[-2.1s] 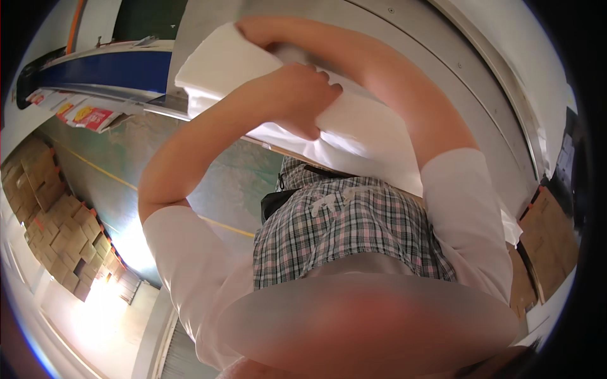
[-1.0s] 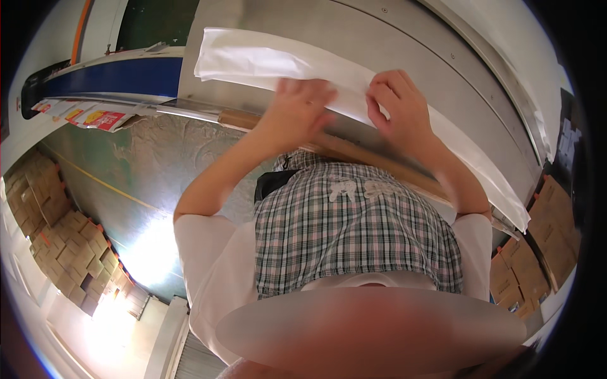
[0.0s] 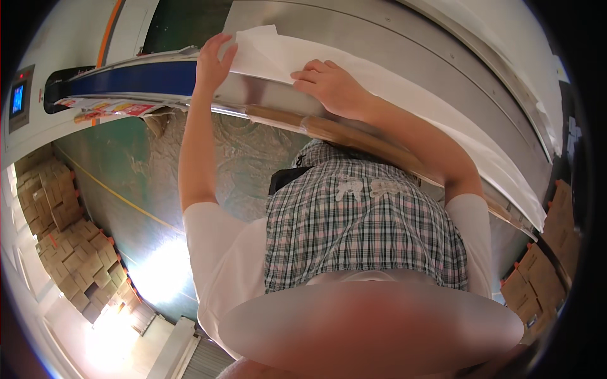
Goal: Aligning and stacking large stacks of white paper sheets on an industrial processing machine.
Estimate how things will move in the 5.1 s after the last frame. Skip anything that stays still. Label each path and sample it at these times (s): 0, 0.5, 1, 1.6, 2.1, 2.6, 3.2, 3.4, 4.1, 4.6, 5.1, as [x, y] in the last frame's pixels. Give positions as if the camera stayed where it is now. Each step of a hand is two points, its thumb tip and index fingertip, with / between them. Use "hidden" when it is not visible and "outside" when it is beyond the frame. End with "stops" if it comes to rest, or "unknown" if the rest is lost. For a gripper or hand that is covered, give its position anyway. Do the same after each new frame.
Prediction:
long stack of white paper sheets: [370, 83] [378, 85] [380, 117] [406, 116] [375, 106] [403, 118] [317, 101] [263, 90] [75, 69] stops
left hand: [235, 44]/[231, 33] [255, 43]/[246, 37] [274, 51]/[267, 54] [278, 59]/[262, 55] [324, 69]/[304, 61] [314, 71]/[297, 65] [316, 108]/[305, 92] [316, 107]/[305, 94] [330, 122]/[332, 113] outside outside
right hand: [316, 88]/[302, 85] [313, 91]/[296, 84] [429, 134]/[429, 121] [512, 181]/[518, 171] [532, 202]/[532, 202] [523, 171]/[520, 168] [478, 164]/[471, 151] [445, 145]/[438, 133] [397, 57]/[397, 55] [423, 66]/[426, 65] [426, 69]/[427, 68]

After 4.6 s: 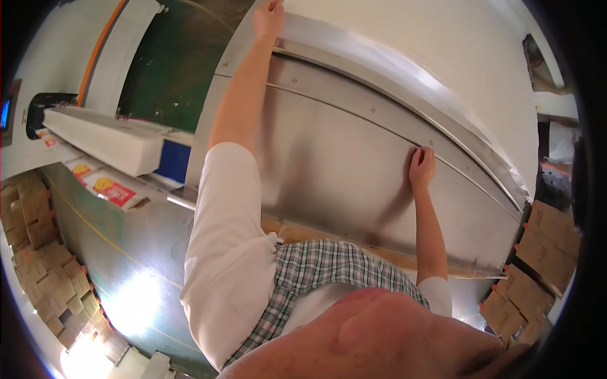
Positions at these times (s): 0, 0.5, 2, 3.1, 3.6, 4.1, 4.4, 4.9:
long stack of white paper sheets: hidden hidden [428, 81] [483, 134] [496, 166] [431, 244] [426, 240] [424, 206]
left hand: [280, 6]/[278, 3] outside [351, 65]/[365, 31] [279, 44]/[291, 16] [275, 43]/[283, 7] [247, 196]/[255, 172] [237, 190]/[245, 163] [264, 138]/[270, 132]
right hand: [420, 150]/[421, 148] [422, 154]/[423, 153] [419, 65]/[424, 65] [521, 188]/[528, 177] [530, 215]/[539, 205] [492, 258]/[499, 248] [491, 262]/[495, 249] [501, 235]/[496, 225]

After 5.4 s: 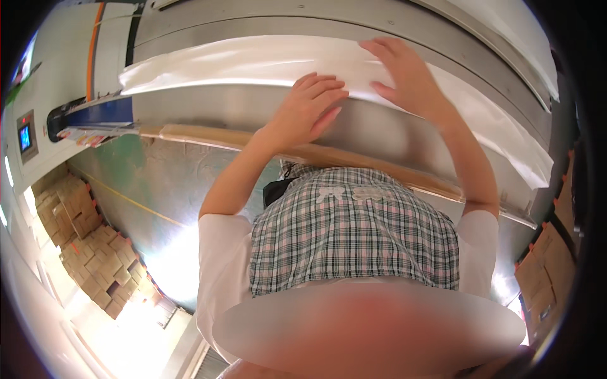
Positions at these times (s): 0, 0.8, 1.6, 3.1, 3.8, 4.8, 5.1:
long stack of white paper sheets: [341, 66] [302, 52] [329, 76] [274, 99] [148, 100] [57, 103] [57, 103]
left hand: [331, 108]/[341, 94] [125, 75]/[124, 74] [144, 80]/[142, 86] [172, 100]/[161, 90] [189, 110]/[183, 97] outside outside
right hand: [389, 71]/[378, 47] [349, 76]/[340, 66] [481, 113]/[482, 97] [464, 132]/[458, 108] [233, 91]/[242, 83] [285, 22]/[288, 22] [286, 20]/[287, 19]

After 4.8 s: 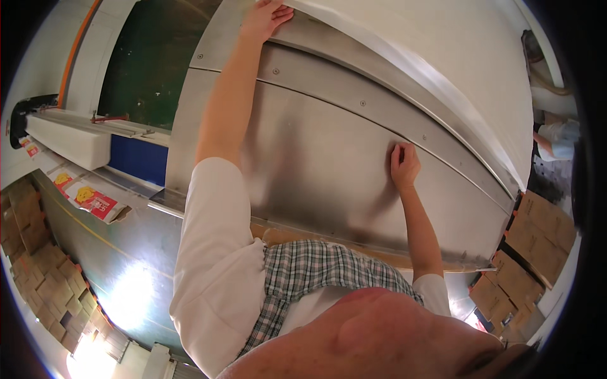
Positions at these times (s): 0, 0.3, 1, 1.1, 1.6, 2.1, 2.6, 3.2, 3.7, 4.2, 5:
long stack of white paper sheets: hidden hidden hidden hidden [411, 63] [407, 59] [436, 77] [472, 119] [479, 130] [477, 171] [418, 221]
left hand: outside/[279, 2] [259, 15]/[261, 13] outside outside outside [366, 47]/[372, 14] [346, 50]/[354, 13] [284, 40]/[298, 3] [274, 31]/outside [298, 60]/[312, 30] [245, 188]/[252, 154]
right hand: [398, 146]/[399, 147] [400, 145]/[401, 145] [399, 146]/[401, 148] [402, 148]/[404, 149] [400, 146]/[402, 148] [412, 124]/[414, 123] [413, 49]/[419, 43] [508, 177]/[511, 151] [515, 182]/[522, 170] [513, 216]/[521, 207] [482, 245]/[484, 233]

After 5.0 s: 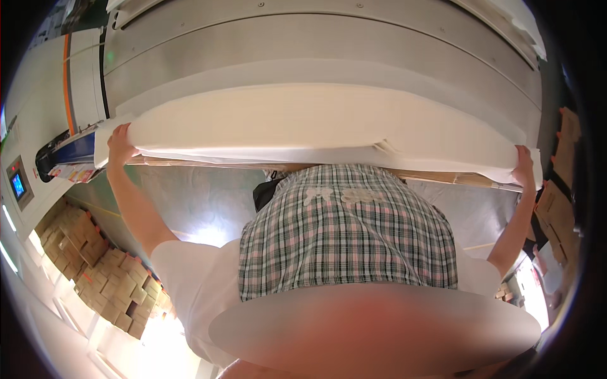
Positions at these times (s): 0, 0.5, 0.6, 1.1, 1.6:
long stack of white paper sheets: [327, 120] [323, 80] [315, 79] [238, 84] [155, 101]
left hand: [133, 148]/[129, 122] [136, 90]/[143, 79] [135, 89]/[139, 78] [201, 118]/[199, 109] [105, 122]/[102, 120]
right hand: [515, 165]/[516, 145] [523, 129]/[515, 116] [520, 119]/[516, 105] [384, 101]/[374, 83] [241, 100]/[227, 88]

